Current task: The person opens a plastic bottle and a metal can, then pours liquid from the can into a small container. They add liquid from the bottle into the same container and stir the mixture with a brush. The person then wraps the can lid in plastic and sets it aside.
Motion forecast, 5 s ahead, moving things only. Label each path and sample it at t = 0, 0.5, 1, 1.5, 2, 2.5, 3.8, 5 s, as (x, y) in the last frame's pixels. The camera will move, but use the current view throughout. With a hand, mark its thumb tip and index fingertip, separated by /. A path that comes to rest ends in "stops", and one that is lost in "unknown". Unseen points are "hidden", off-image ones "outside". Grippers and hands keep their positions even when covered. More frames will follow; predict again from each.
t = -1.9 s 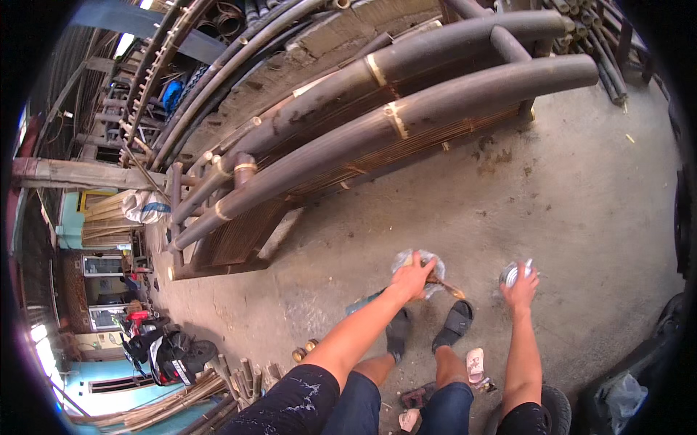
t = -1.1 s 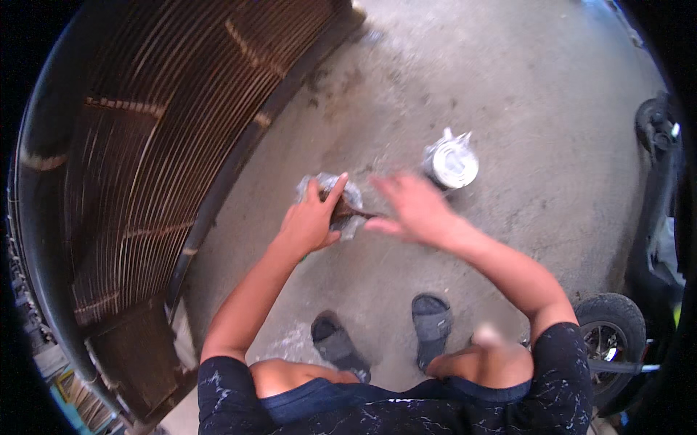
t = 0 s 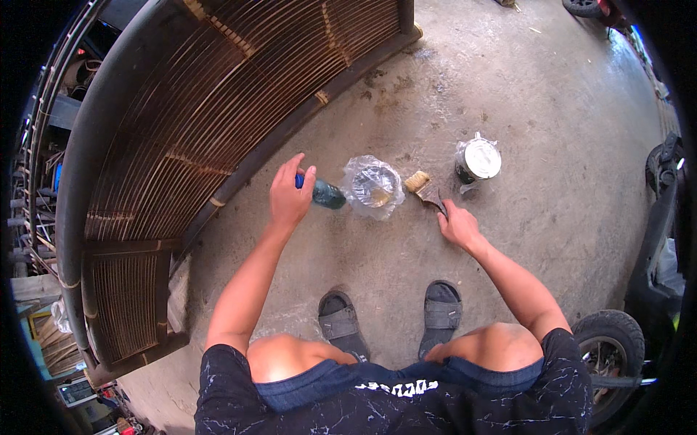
clear plastic sheet: (372, 186) (369, 185) (375, 178) (352, 181) (322, 226) (329, 264) stops
clear plastic sheet: (478, 158) (478, 158) (478, 158) (478, 158) (478, 158) (478, 158) (478, 158) (460, 121)
left hand: (314, 172)/(302, 156) (310, 183)/(294, 162) (403, 215)/(400, 172) (345, 175)/(349, 169) (322, 217)/(325, 212) (336, 232)/(304, 216) (353, 155)/(316, 116) (454, 130)/(455, 138)
right hand: (438, 215)/(445, 204) (397, 201)/(404, 199) (395, 184)/(397, 188) (411, 198)/(419, 185) (406, 192)/(406, 183) (424, 185)/(421, 182) (504, 176)/(493, 180) (504, 160)/(503, 160)

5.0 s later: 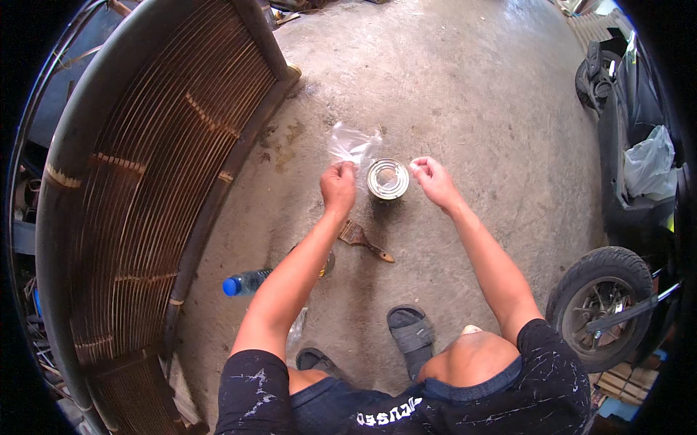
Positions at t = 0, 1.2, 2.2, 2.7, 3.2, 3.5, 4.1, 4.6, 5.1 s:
green metal can with silver lid: (388, 182) (380, 184) (383, 183) (373, 191) (373, 191) (373, 191) (383, 185) (374, 202) (368, 205)
wooden-handled paintbrush: (358, 237) (358, 237) (358, 237) (346, 234) (391, 150) (319, 211) (315, 215) stops
clear plastic sheet: (353, 149) (311, 193) (301, 195) stops
left hand: (348, 162)/(354, 168) (316, 187)/(293, 174) (298, 210)/(290, 199) (288, 221)/(279, 208) (287, 209)/(279, 193) (266, 209)/(256, 192) (280, 209)/(273, 192) (275, 253)/(273, 237) (322, 263)/(319, 245)
right hand: (411, 167)/(412, 166) (396, 198)/(398, 193) (394, 202)/(400, 158) (361, 249)/(371, 229) (390, 177)/(384, 178) (339, 224)/(343, 210) (386, 207)/(412, 159) (380, 222)/(390, 170) (372, 220)/(388, 175)

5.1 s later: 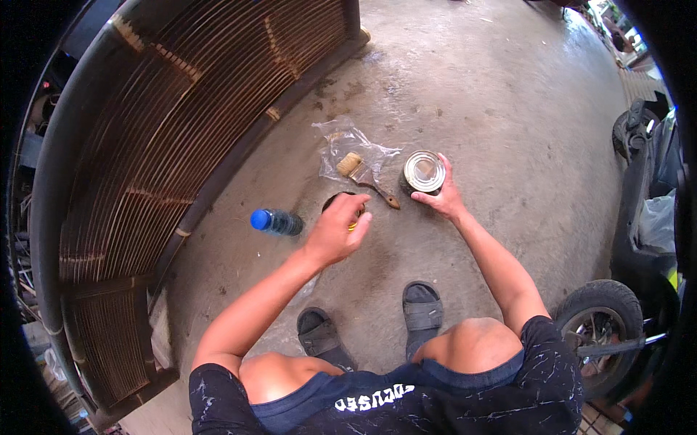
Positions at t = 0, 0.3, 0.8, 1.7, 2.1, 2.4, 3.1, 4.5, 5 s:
green metal can with silver lid: (423, 175) (424, 175) (427, 175) (442, 202) (428, 211) (439, 204) (424, 220) (422, 234) (424, 224)
left hand: (368, 218)/(368, 199) (417, 195)/(397, 180) (409, 182)/(417, 179) (417, 203)/(427, 201) (407, 213)/(415, 209) (417, 208)/(423, 211) (402, 223)/(407, 224) (401, 236)/(408, 240) (402, 227)/(408, 228)
right hand: (415, 192)/(439, 155) (449, 161)/(439, 158) (441, 168)/(432, 164) (449, 193)/(443, 188) (446, 206)/(439, 197) (459, 196)/(449, 191) (443, 210)/(436, 203) (439, 224)/(435, 218) (440, 219)/(435, 212)

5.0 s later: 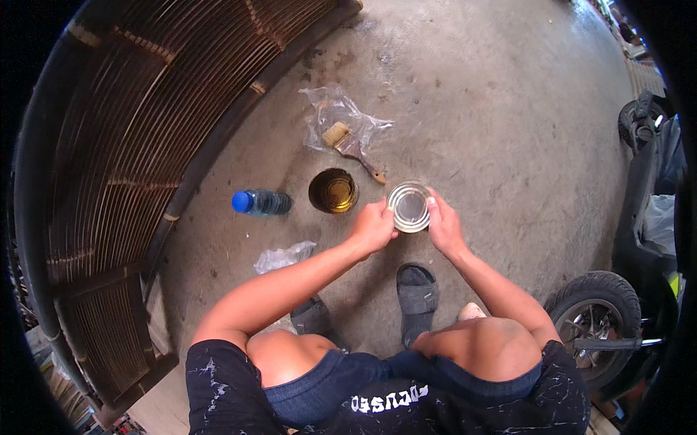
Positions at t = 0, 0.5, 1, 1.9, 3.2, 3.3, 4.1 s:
green metal can with silver lid: (411, 208) (408, 204) (405, 196) (363, 181) (355, 174) stops
left hand: (389, 209)/(396, 210) (388, 206)/(391, 200) (350, 271)/(352, 270) (342, 278)/(342, 273) (335, 272)/(342, 266) (336, 272)/(341, 267) (337, 269)/(343, 260)
right hand: (429, 201)/(425, 193) (419, 217)/(425, 188) (397, 227)/(413, 177) (394, 199)/(344, 156) (387, 184)/(322, 163) unknown

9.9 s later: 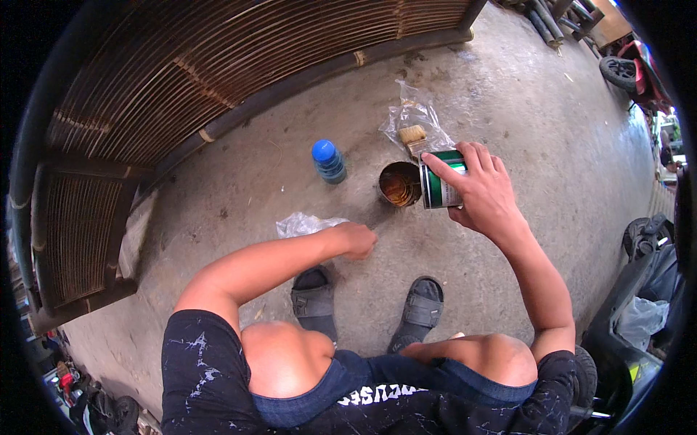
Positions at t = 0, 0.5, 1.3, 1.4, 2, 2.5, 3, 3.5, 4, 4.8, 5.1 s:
green metal can with silver lid: (447, 178) (445, 180) (447, 179) (448, 179) (435, 186) (442, 185) stops

